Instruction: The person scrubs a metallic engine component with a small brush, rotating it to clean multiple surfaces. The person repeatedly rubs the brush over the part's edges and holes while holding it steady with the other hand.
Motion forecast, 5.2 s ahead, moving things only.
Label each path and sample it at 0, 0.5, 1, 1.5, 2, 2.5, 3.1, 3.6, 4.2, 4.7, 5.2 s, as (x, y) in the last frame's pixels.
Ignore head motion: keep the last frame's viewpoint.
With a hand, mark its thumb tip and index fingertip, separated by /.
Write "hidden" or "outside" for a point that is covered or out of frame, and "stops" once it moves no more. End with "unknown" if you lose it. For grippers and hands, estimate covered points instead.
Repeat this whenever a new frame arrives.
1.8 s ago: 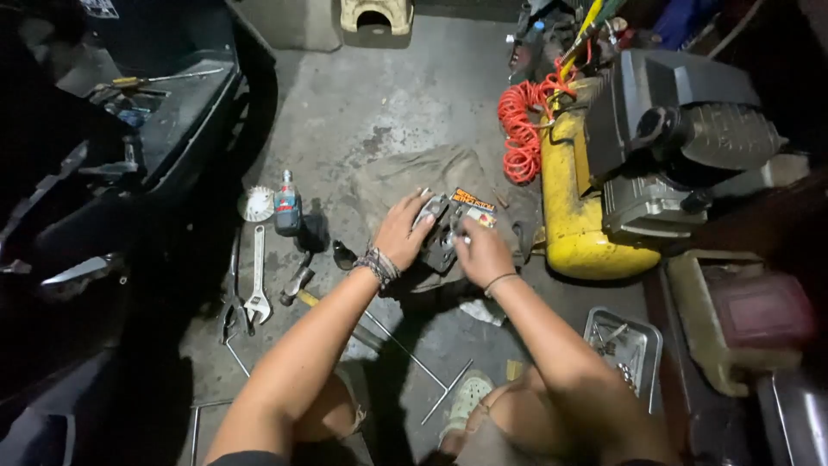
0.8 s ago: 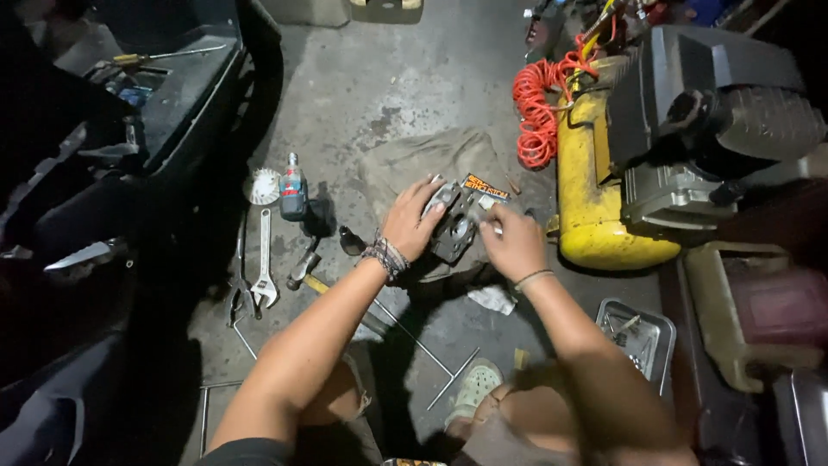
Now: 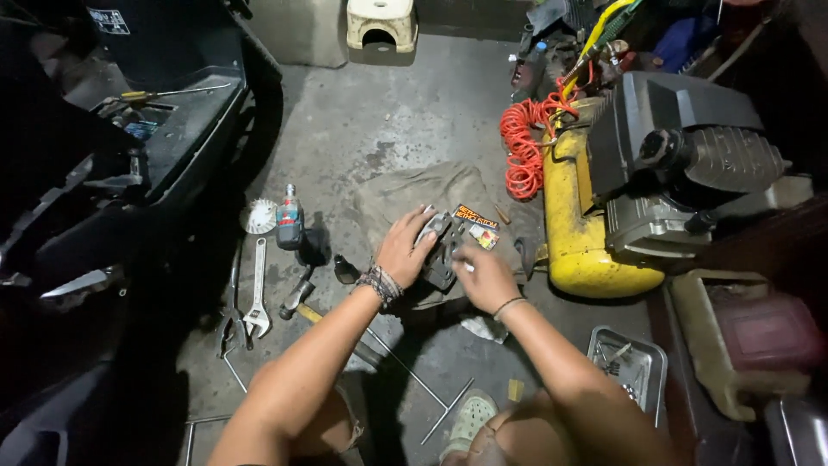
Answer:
small wire brush: (464, 264) (476, 255) (459, 269) (478, 254) (470, 261) (462, 258) (478, 244) (471, 253) (483, 248) (466, 258) (470, 262)
right hand: (457, 267)/(455, 259) (470, 257)/(473, 257) (453, 274)/(453, 270) (469, 255)/(471, 252) (459, 264)/(456, 262) (456, 263)/(454, 253) (473, 243)/(469, 238) (458, 254)/(467, 255) (474, 249)/(473, 242) (460, 262)/(463, 259) (470, 272)/(467, 267)

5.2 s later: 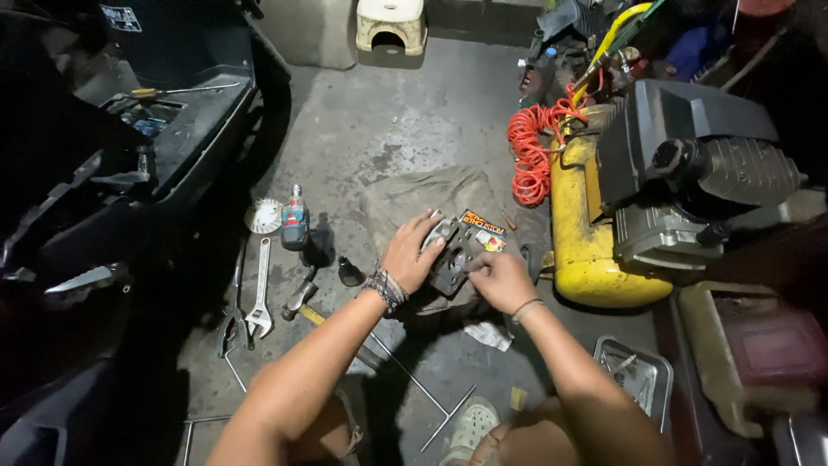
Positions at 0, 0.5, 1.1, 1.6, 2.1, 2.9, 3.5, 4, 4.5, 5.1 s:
small wire brush: (475, 267) (477, 261) (477, 266) (466, 267) (469, 259) (467, 262) (458, 264) (465, 264) stops
right hand: (475, 276)/(472, 272) (468, 267)/(467, 261) (471, 268)/(469, 265) (462, 270)/(458, 261) stops

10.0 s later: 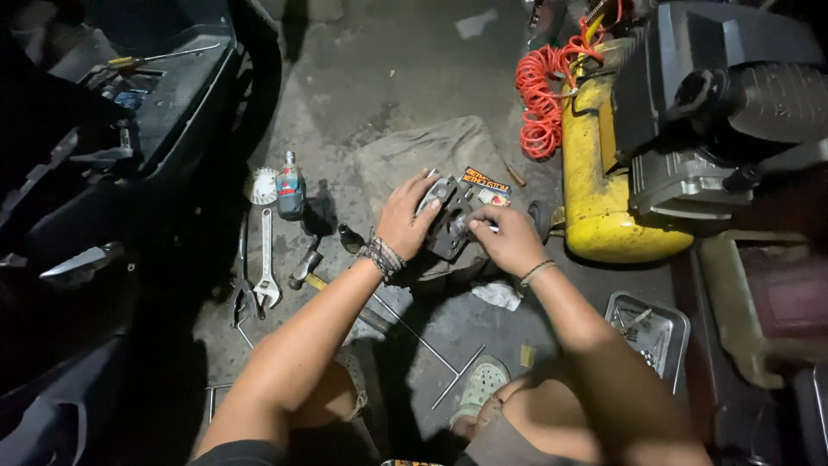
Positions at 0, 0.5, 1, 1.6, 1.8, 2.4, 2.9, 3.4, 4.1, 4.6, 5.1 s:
small wire brush: (486, 225) (470, 230) (464, 230) (468, 229) (467, 229) (483, 230) (468, 224) (466, 215) (465, 213) (469, 213) (491, 207)
right hand: (472, 228)/(470, 222) (465, 235)/(464, 229) (462, 236)/(461, 228) (464, 237)/(466, 228) (466, 237)/(466, 229) (477, 236)/(478, 229) (463, 229)/(464, 225) (473, 219)/(481, 218) (463, 218)/(477, 225) (470, 218)/(485, 218) (488, 214)/(499, 215)

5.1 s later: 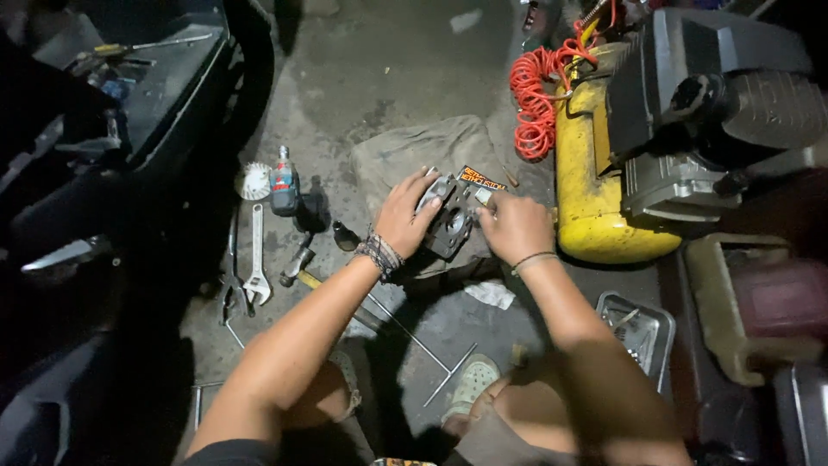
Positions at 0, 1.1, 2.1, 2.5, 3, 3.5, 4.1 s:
metal engine cylinder head: (446, 216) (445, 216) (420, 203) stops
small wire brush: (489, 207) (497, 202) (457, 232) (463, 232) (464, 236) (475, 222) (439, 240)
left hand: (438, 201)/(438, 175) (439, 202)/(439, 174) (387, 182)/(396, 170) (389, 184)/(395, 174) (393, 188)/(395, 176) (406, 200)/(387, 192) (406, 200)/(385, 192)
right hand: (486, 214)/(496, 215) (490, 208)/(497, 203) (455, 239)/(452, 234) (457, 237)/(460, 233) (453, 240)/(451, 236) (479, 223)/(484, 222) (446, 244)/(445, 239)

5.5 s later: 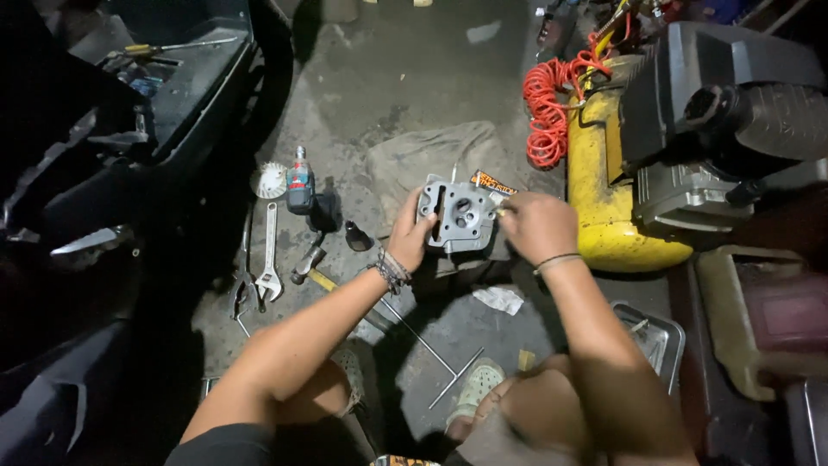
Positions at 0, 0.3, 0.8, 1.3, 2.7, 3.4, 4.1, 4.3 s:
small wire brush: (498, 207) (500, 213) (507, 213) (502, 213) (500, 210) (490, 205) (487, 209) (514, 194)
left hand: (432, 217)/(424, 186) (432, 211)/(429, 181) (422, 218)/(429, 188) (431, 211)/(432, 193) (445, 217)/(445, 194) stops
right hand: (509, 215)/(507, 207) (512, 227)/(507, 220) (509, 222)/(503, 212) (508, 227)/(502, 212) (508, 222)/(507, 218) (495, 215)/(496, 213) (492, 219)/(496, 218) (537, 202)/(534, 201)

